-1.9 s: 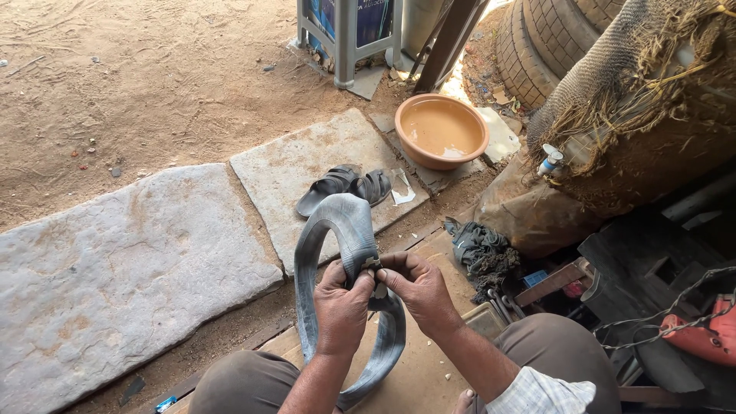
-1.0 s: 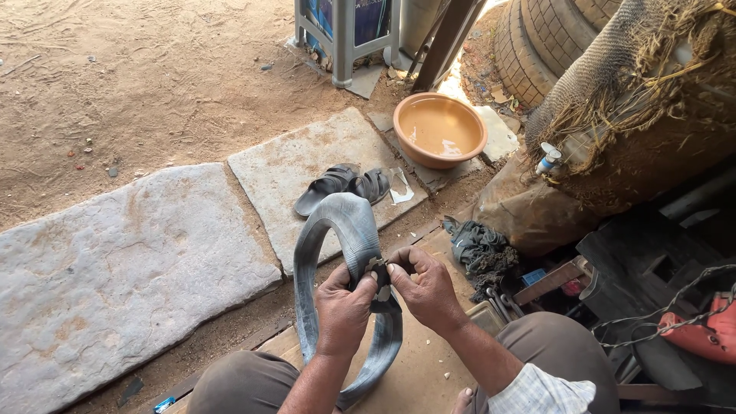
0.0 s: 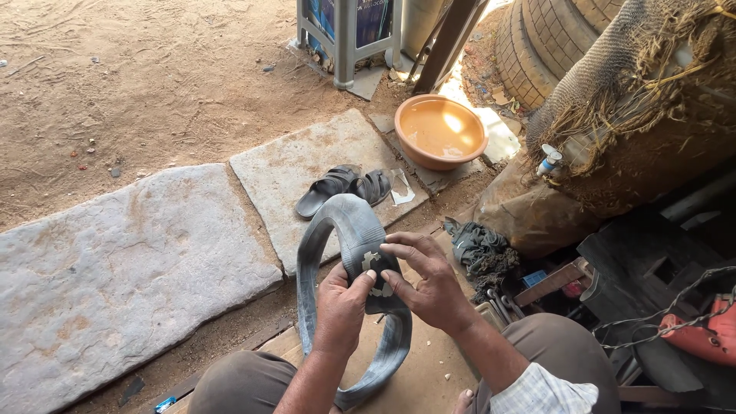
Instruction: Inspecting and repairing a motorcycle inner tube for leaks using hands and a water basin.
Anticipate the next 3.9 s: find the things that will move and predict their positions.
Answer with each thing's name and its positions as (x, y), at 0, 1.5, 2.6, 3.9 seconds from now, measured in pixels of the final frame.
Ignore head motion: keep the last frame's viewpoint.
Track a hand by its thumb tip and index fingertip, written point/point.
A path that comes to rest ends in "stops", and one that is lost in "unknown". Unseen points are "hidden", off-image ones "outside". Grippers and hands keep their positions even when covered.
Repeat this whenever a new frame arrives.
gray rubber inner tube: (361, 246) (367, 257) stops
left hand: (371, 271)/(377, 261) (377, 274)/(370, 271) (379, 275)/(373, 276) (379, 277)/(376, 275)
right hand: (385, 276)/(383, 248) (388, 276)/(386, 264) stops

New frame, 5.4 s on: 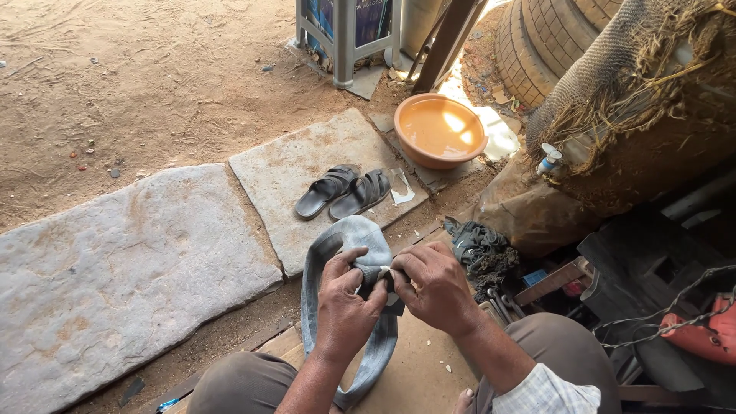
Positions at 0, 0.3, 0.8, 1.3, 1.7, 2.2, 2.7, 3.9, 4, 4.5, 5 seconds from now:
gray rubber inner tube: (370, 260) (373, 260) (370, 250) (369, 246) (367, 246) (365, 244) (364, 251) (376, 255) stops
left hand: (382, 284)/(376, 281) (386, 288)/(380, 286) (372, 270)/(371, 271) (356, 263)/(372, 265) (356, 264)/(368, 252) (356, 263)/(365, 250) (359, 264)/(359, 248) (380, 278)/(377, 274) stops
right hand: (393, 274)/(395, 265) (403, 265)/(405, 264) (422, 240)/(421, 234) (397, 260)/(383, 263) (404, 255)/(396, 252) (383, 287)/(382, 255) (379, 288)/(377, 265) (389, 278)/(388, 275) stops

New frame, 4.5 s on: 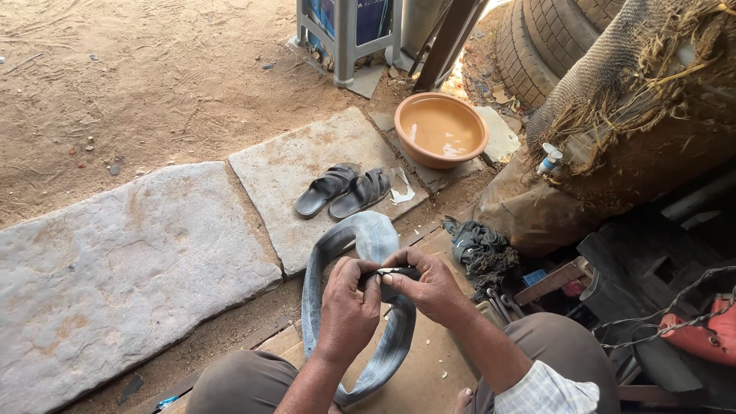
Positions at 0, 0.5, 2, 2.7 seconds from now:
right hand: (387, 279)/(383, 270) (388, 277)/(385, 270) (395, 279)/(397, 274) (418, 247)/(413, 225)

